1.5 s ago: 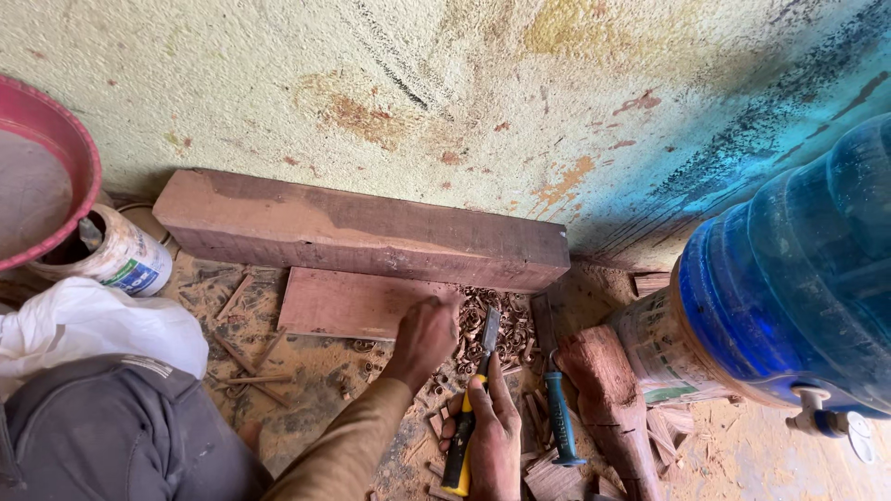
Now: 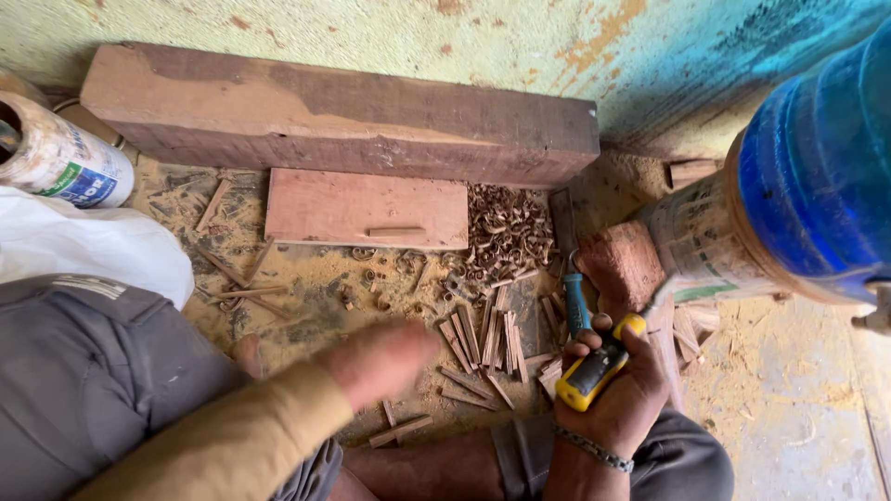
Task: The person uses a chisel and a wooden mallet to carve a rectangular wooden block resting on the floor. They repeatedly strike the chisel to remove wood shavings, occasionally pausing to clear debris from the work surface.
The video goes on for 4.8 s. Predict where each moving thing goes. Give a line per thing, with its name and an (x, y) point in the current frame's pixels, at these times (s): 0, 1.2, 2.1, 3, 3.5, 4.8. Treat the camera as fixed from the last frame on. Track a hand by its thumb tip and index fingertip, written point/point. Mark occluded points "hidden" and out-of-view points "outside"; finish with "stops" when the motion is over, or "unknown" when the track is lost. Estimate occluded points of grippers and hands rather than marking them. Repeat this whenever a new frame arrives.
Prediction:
chisel with yellow and black handle: (622, 337) (574, 326) (548, 322) (520, 315) (497, 317) (464, 302)
thin wooden stick: hidden (487, 347) (498, 265) (403, 199) stops
left hand: (423, 358)/(427, 354) (475, 347)/(487, 349) (487, 293)/(502, 255) (399, 218)/(396, 215) (388, 201)/(381, 204) (383, 235)/(385, 216)
right hand: (630, 330)/(624, 321) (587, 316)/(577, 306) (560, 314)/(555, 298) (532, 309)/(526, 295) (505, 312)/(501, 299) (456, 314)/(467, 287)

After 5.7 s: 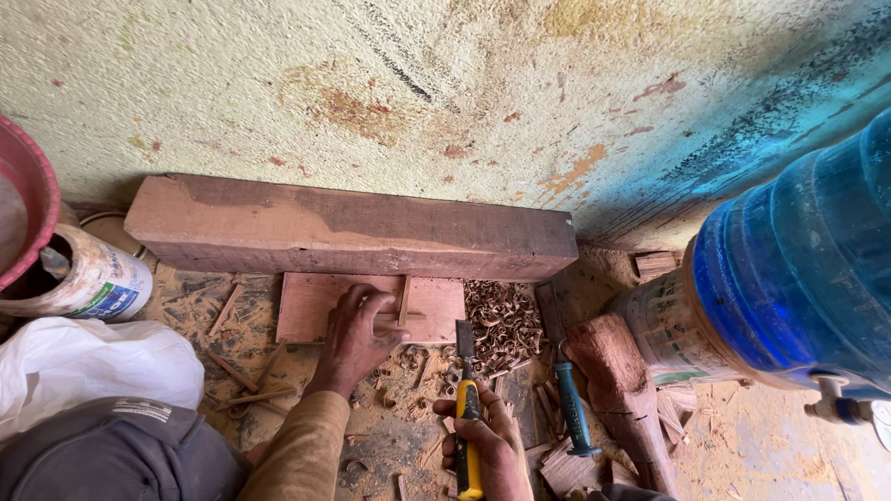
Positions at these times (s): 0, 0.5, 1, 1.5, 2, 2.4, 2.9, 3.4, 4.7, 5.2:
chisel with yellow and black handle: (468, 399) (452, 390) (441, 397) (425, 401) (410, 382) (415, 388) (412, 391) (416, 352) (457, 362) (419, 405)
thin wooden stick: (404, 302) (407, 299) (406, 296) (408, 296) (409, 295) (412, 303) (411, 299) (414, 279) (411, 298) (409, 301)
left hand: (403, 337)/(392, 300) (408, 328)/(380, 294) (408, 327)/(379, 295) (406, 326)/(377, 289) (405, 323)/(373, 281) (407, 321)/(375, 279) (403, 314)/(373, 270) (403, 309)/(370, 265) (407, 326)/(369, 273) (406, 330)/(371, 278)
right hand: (464, 418)/(469, 383) (438, 418)/(456, 371) (433, 423)/(453, 384) (418, 432)/(436, 388) (407, 402)/(426, 374) (416, 405)/(427, 376) (414, 376)/(425, 345) (417, 382)/(427, 350) (456, 353)/(452, 354) (416, 428)/(431, 393)

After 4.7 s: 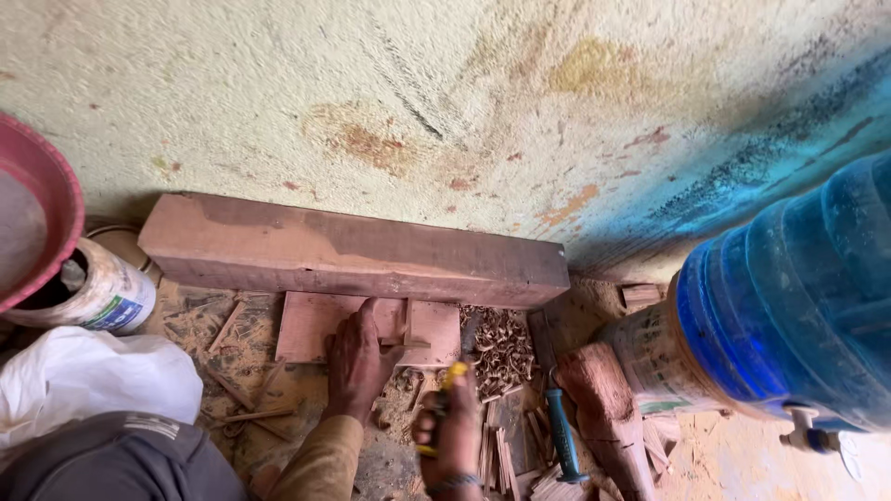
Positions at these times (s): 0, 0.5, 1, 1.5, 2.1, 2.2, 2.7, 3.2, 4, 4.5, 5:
chisel with yellow and black handle: (450, 385) (412, 427) (405, 422) (402, 360) (408, 406) (413, 368) (464, 394) (450, 423) (414, 419) (410, 390) (412, 375)
left hand: (402, 348)/(368, 295) (401, 352)/(369, 301) (407, 347)/(370, 299) (397, 340)/(363, 294) (409, 341)/(370, 296) (404, 346)/(376, 300) (401, 336)/(393, 333) (410, 356)/(378, 309) (413, 350)/(372, 301) (398, 339)/(369, 294) (414, 343)/(374, 299)
right hand: (450, 376)/(445, 377) (409, 450)/(424, 415) (402, 430)/(412, 396) (405, 379)/(414, 351) (412, 403)/(421, 371) (412, 383)/(423, 350) (470, 399)/(477, 368) (439, 447)/(458, 411) (407, 443)/(428, 400) (404, 408)/(421, 371) (406, 393)/(425, 355)

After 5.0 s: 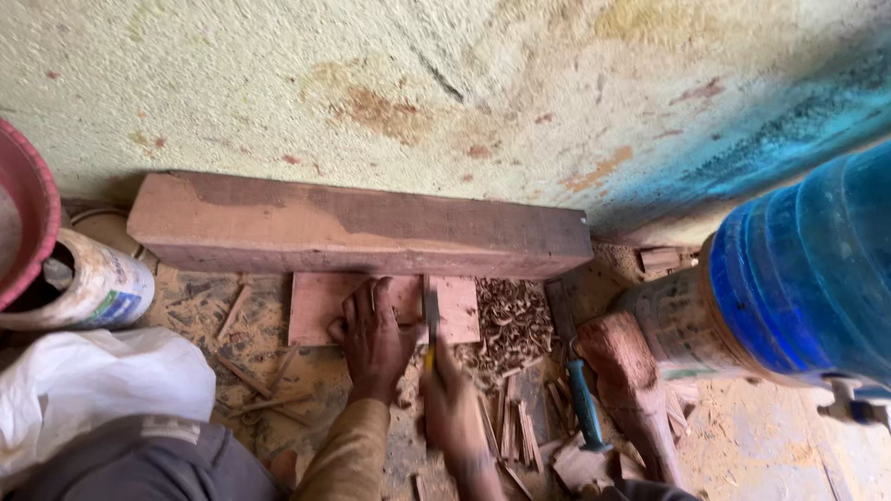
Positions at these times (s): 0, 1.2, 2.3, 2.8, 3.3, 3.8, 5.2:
chisel with yellow and black handle: (430, 358) (438, 412) (433, 411) (432, 411) (434, 405) (427, 353) (488, 394)
left hand: (429, 324)/(386, 278) (428, 336)/(385, 281) (428, 334)/(378, 276) (426, 336)/(381, 276) (436, 333)/(377, 278) (425, 337)/(379, 281) (426, 319)/(412, 299)
right hand: (425, 377)/(442, 336) (430, 431)/(449, 382) (426, 419)/(445, 379) (429, 423)/(445, 380) (435, 400)/(442, 367) (432, 364)/(441, 329) (481, 399)/(498, 366)

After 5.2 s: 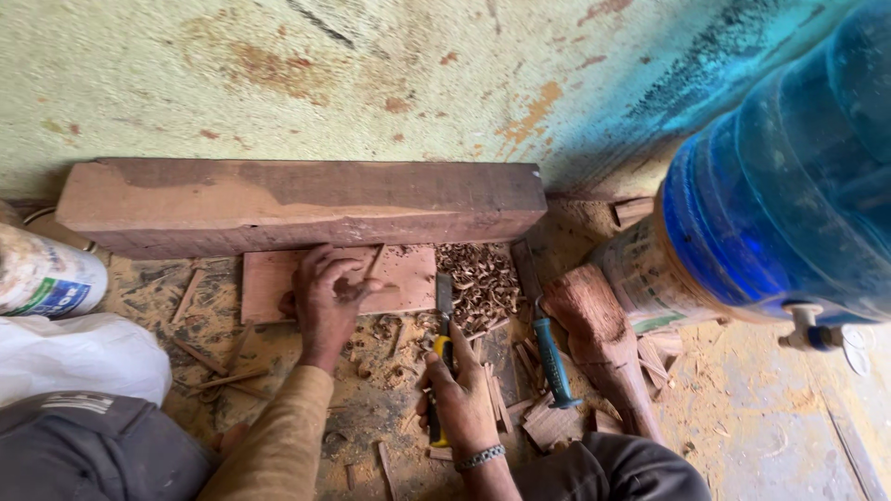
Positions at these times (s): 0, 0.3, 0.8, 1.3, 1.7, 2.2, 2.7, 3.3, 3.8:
chisel with yellow and black handle: (441, 352) (442, 351) (441, 357) (445, 359) (439, 361) (430, 361) (429, 360) (428, 363) (394, 384)
thin wooden stick: (373, 267) (366, 259) (363, 256) (371, 266) (369, 263) (345, 269) (365, 272) (379, 273) (381, 274)
left hand: (380, 284)/(363, 265) (368, 278)/(358, 265) (356, 265)/(353, 245) (364, 253)/(359, 230) (356, 251)/(356, 229) (339, 260)/(339, 249) (362, 300)/(352, 280) (386, 309)/(329, 253) (383, 305)/(327, 251)
right hand: (431, 356)/(454, 324) (431, 356)/(454, 324) (430, 377)/(453, 320) (491, 351)/(445, 330) (462, 352)/(438, 330) (448, 356)/(437, 327) (442, 358)/(438, 326) (421, 381)/(432, 349) (383, 415)/(410, 373)

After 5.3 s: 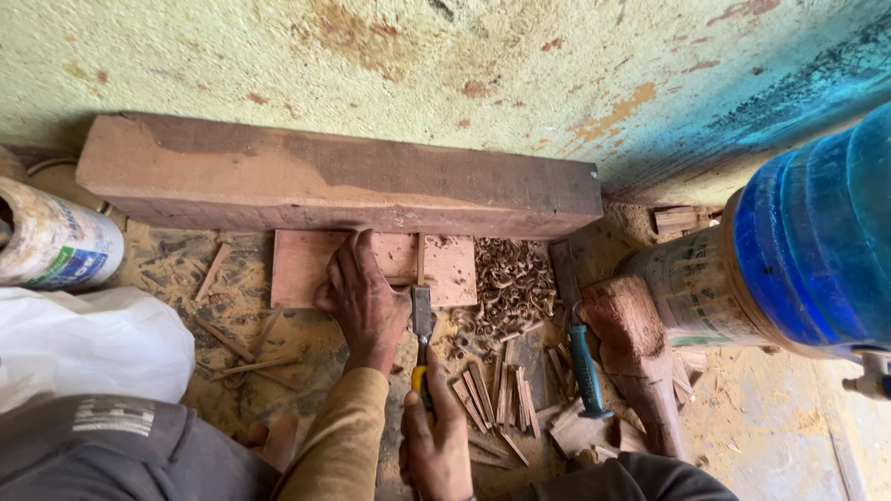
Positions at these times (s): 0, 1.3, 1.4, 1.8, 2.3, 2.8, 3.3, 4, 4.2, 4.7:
chisel with yellow and black handle: (420, 376) (419, 380) (419, 377) (419, 383) (423, 334) (426, 380) (422, 381) (416, 340) (420, 334) (414, 332)
right hand: (410, 390)/(426, 352) (411, 400)/(435, 353) (406, 393)/(432, 347) (410, 391)/(435, 348) (418, 352)/(434, 309) (412, 403)/(443, 347) (414, 388)/(438, 342) (412, 346)/(431, 308) (417, 343)/(431, 303) (412, 332)/(431, 294)

